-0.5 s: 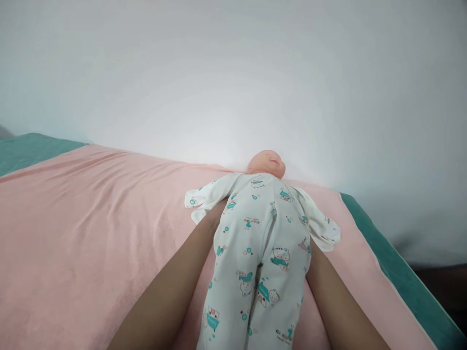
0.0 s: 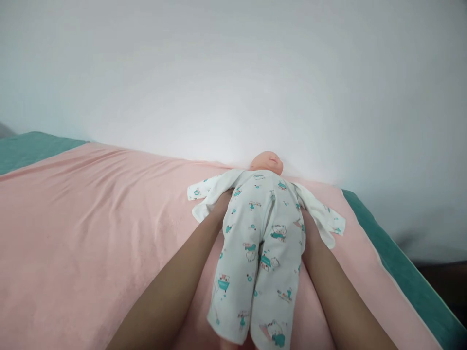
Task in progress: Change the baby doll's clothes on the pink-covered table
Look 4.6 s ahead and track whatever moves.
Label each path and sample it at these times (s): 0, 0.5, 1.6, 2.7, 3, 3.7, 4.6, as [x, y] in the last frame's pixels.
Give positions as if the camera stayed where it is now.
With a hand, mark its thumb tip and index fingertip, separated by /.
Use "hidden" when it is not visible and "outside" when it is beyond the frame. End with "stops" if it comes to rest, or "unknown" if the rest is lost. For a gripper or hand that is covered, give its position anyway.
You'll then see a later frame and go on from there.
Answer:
baby doll: [264, 204] [262, 216] [267, 223] stops
white printed baby shirt: [264, 179] [265, 184] [270, 196] [267, 190] [267, 190] [269, 191] [268, 213]
white printed baby pants: [260, 248] [261, 258] [269, 271] stops
left hand: [243, 187]/[246, 186] [240, 220]/[243, 209] [231, 251]/[242, 242] [212, 224]/[209, 208] [212, 224]/[208, 208] [220, 192]/[220, 185] [273, 173]/[271, 175]
right hand: [286, 203]/[279, 200] [292, 209]/[286, 203] [326, 276]/[316, 274] [340, 239]/[334, 229] unknown

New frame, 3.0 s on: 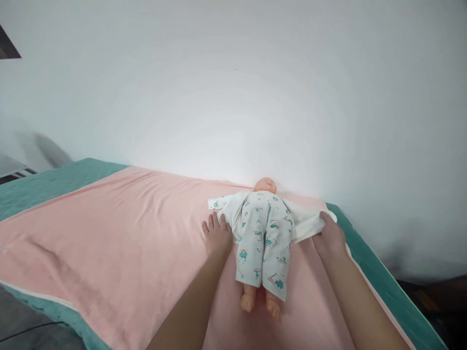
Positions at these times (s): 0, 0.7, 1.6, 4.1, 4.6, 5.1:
white printed baby shirt: [265, 200] [265, 199] [266, 216] stops
left hand: [227, 224]/[224, 214] [233, 200]/[233, 196] [268, 188]/[267, 190] [269, 192]/[271, 191] [269, 191]/[271, 191] [265, 192]/[267, 197]

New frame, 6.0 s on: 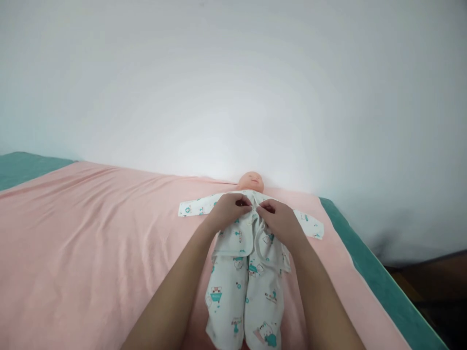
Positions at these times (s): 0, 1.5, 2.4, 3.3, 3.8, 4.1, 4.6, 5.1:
left hand: [250, 207]/[251, 208] [248, 210]/[253, 205] [248, 210]/[252, 206] [249, 191]/[250, 193] [249, 194]/[251, 189] [249, 193]/[250, 186] [254, 193]/[253, 189] [253, 195]/[252, 190]
right hand: [259, 208]/[258, 211] [250, 194]/[251, 197] [255, 194]/[251, 194] [254, 194]/[248, 193] [256, 197]/[254, 194] [259, 197]/[255, 195] stops

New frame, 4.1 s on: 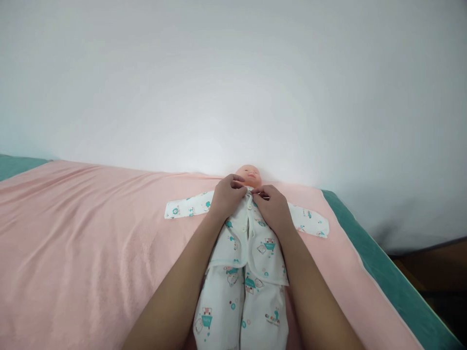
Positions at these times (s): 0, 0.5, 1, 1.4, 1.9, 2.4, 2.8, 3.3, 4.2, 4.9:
left hand: [244, 190]/[245, 182] [251, 189]/[248, 184] [248, 192]/[248, 186] [250, 189]/[245, 184] [247, 192]/[252, 188] [247, 189]/[244, 190] [246, 187]/[249, 189] [236, 205]/[245, 199] [241, 238]/[245, 235] [243, 240]/[243, 227]
right hand: [256, 194]/[252, 192] [258, 195]/[250, 194] [259, 195]/[251, 191] [256, 194]/[252, 190] [255, 195]/[252, 189] [256, 194]/[250, 191] [251, 193]/[246, 188] [255, 227]/[251, 221] [252, 241]/[250, 240] [244, 248]/[242, 234]

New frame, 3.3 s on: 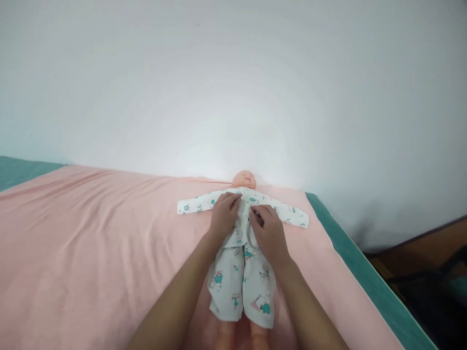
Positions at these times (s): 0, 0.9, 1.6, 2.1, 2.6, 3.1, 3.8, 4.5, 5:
white printed baby pants: [243, 282] [243, 282] [243, 282] [243, 282] [243, 282] [243, 282] [238, 280] [234, 309] [240, 320]
left hand: [238, 198]/[244, 195] [242, 221]/[245, 219] [244, 221]/[244, 214] [236, 224]/[240, 218] [208, 258]/[215, 244] [204, 261]/[203, 264] [201, 308]/[207, 293] outside [211, 341]/[224, 318]
right hand: [252, 212]/[250, 209] [251, 222]/[249, 223] [245, 228]/[243, 219] [243, 238]/[243, 222] [276, 265]/[272, 244] [280, 276]/[278, 272] [241, 340]/[233, 333] outside [275, 347]/[262, 336]

